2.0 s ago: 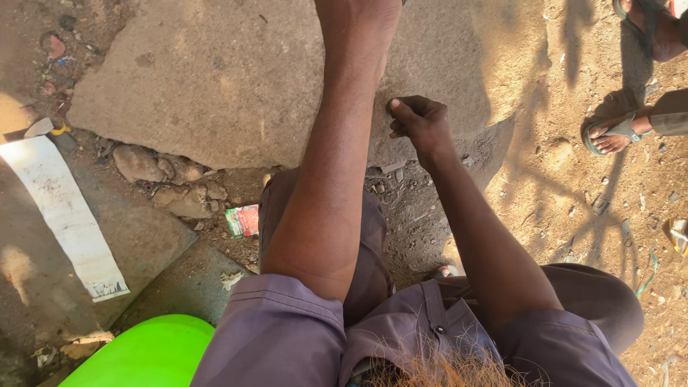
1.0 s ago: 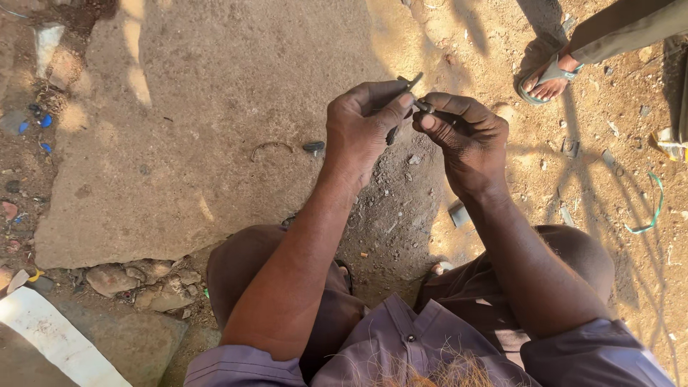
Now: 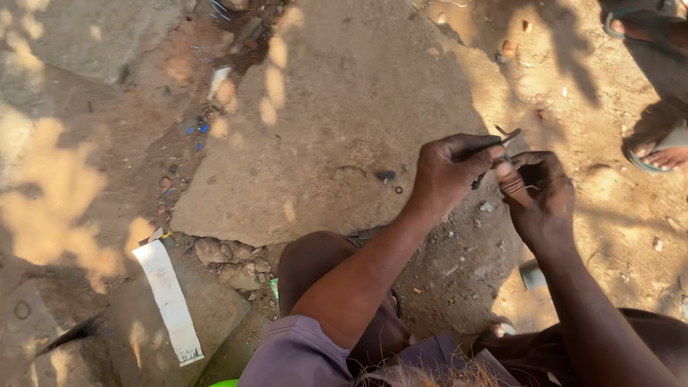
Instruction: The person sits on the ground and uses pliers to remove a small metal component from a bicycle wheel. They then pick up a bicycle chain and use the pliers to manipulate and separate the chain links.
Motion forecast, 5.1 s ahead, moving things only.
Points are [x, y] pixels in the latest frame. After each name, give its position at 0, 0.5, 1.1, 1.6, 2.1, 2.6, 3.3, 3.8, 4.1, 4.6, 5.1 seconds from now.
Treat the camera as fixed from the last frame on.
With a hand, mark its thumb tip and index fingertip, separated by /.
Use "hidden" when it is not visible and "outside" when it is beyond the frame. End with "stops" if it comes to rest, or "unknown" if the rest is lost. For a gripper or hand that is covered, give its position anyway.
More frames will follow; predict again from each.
metal bicycle brake caliper: [495, 151] [495, 155] [496, 160] [497, 160] [500, 163] [494, 162] [497, 159] [505, 156] [501, 156] [515, 161] [498, 160]
left hand: [497, 155]/[497, 147] [496, 158]/[495, 150] [494, 157]/[494, 148] [493, 157]/[492, 150] [499, 158]/[497, 152] [493, 156]/[491, 150] [494, 157]/[494, 154] [493, 157]/[493, 152] [494, 158]/[493, 154] [517, 178]/[515, 150] [482, 173]/[500, 143]
right hand: [515, 169]/[512, 183] [505, 174]/[534, 139] [486, 188]/[530, 131] [472, 197]/[534, 133] [495, 180]/[537, 127] [511, 159]/[495, 184] [508, 167]/[499, 195] [537, 155]/[492, 195] [512, 169]/[497, 181] [564, 148]/[522, 177] [486, 180]/[506, 179]

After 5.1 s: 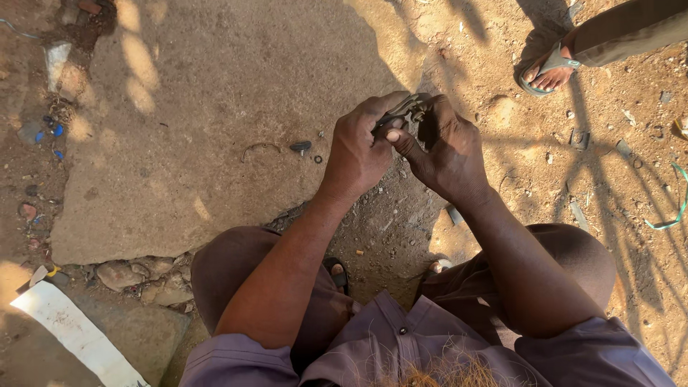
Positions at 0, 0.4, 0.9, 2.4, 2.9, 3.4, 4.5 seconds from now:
left hand: [390, 129]/[401, 93] [396, 124]/[401, 90] [399, 137]/[395, 90] [402, 147]/[392, 94] [400, 141]/[390, 93] [397, 136]/[393, 92] [382, 134]/[381, 92]
right hand: [394, 137]/[415, 130] [418, 110]/[418, 112] [427, 109]/[411, 98] [415, 115]/[410, 99] [412, 114]/[404, 105] [418, 111]/[408, 107] [409, 125]/[407, 108]

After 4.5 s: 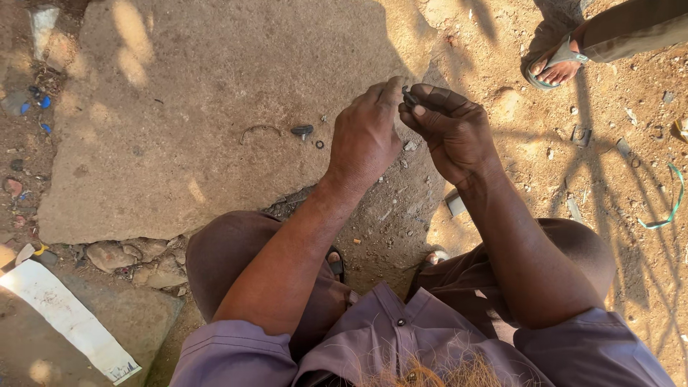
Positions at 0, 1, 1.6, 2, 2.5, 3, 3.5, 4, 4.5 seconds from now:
left hand: [389, 119]/[391, 75] [400, 115]/[395, 75] [399, 107]/[401, 73] [400, 110]/[406, 76] [410, 117]/[407, 77] [401, 121]/[405, 78] [403, 123]/[408, 76] [400, 124]/[407, 78] [406, 126]/[412, 81]
right hand: [419, 110]/[418, 93] [432, 90]/[418, 114] [419, 102]/[429, 119] [436, 98]/[439, 70] [407, 124]/[438, 61] [391, 119]/[440, 55] [400, 114]/[444, 58] [394, 113]/[446, 53] [397, 114]/[433, 63]

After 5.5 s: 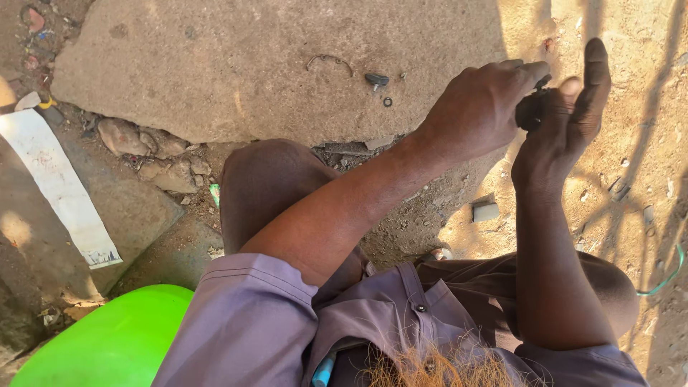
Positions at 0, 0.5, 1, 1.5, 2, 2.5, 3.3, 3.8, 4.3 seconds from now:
metal bicycle brake caliper: [535, 97] [520, 16] [530, 16] [524, 99] [525, 111] [516, 112] [497, 99] [509, 79] [516, 86]
curved wire brake spring: [329, 57] [330, 59] [413, 77] [541, 105] [539, 115] [535, 113] hidden hidden hidden
left hand: [519, 101]/[542, 61] [528, 8]/[522, 6] [525, 1]/[527, 4] [535, 82]/[523, 84] [537, 97]/[526, 99] [526, 98]/[518, 99] [509, 74]/[509, 76] [513, 77]/[507, 37] [511, 85]/[504, 40]
right hand: [573, 89]/[583, 58] [348, 72]/[350, 62] [410, 144]/[408, 135] [546, 115]/[551, 106] [548, 120]/[554, 116] [549, 124]/[554, 118] [579, 105]/[585, 107] [542, 101]/[545, 115] [527, 99]/[529, 110]

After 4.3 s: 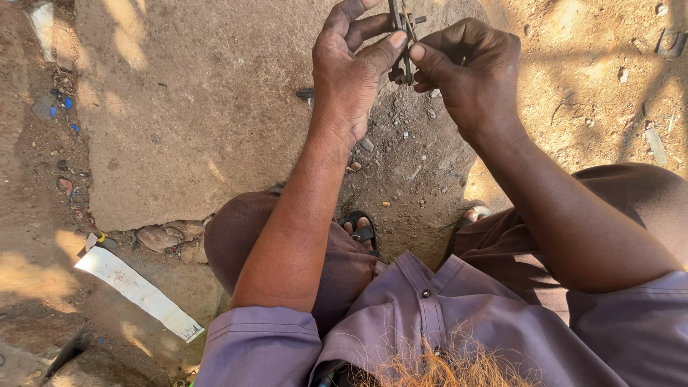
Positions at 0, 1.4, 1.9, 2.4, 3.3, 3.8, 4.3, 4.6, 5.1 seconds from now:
metal bicycle brake caliper: [402, 39] [407, 37] [407, 35] [406, 39] [408, 55] [401, 45] [399, 46] [421, 46] [406, 82]
left hand: [397, 40]/[371, 1] [407, 52]/outside [401, 49]/outside [397, 52]/outside [396, 65]/[394, 25] [395, 51]/[391, 20] [393, 52]/[399, 27] [400, 56]/[412, 35] [410, 82]/[400, 43]
right hand: [416, 47]/[427, 54] [427, 36]/[429, 59] [423, 42]/[425, 59] [416, 57]/[419, 70] [408, 76]/[405, 91] [404, 61]/[407, 68] [424, 56]/[429, 63] [433, 62]/[437, 55] [437, 91]/[426, 82]

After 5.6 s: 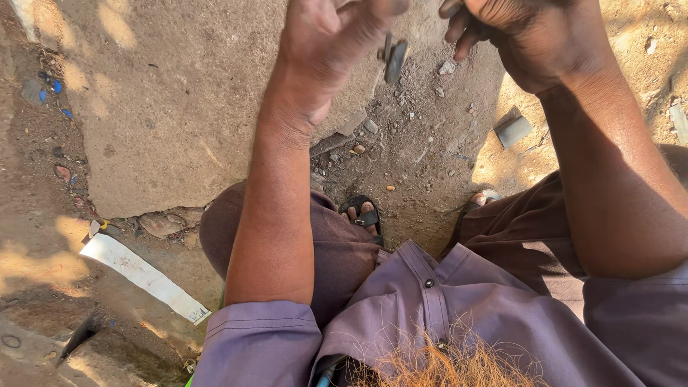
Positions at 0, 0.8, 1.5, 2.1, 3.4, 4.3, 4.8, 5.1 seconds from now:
metal bicycle brake caliper: [396, 52] [337, 8] outside outside [382, 35] [397, 3] [410, 13] [410, 15]
left hand: [380, 30]/outside outside outside [392, 4]/[401, 12] outside/[403, 6] [405, 14]/[404, 1] [414, 28]/[415, 12] [420, 32]/[422, 16]
right hand: [473, 5]/[457, 1] [454, 7]/[447, 1] outside outside outside [445, 3]/[430, 17] [445, 13]/[424, 31] [448, 9]/[444, 34]

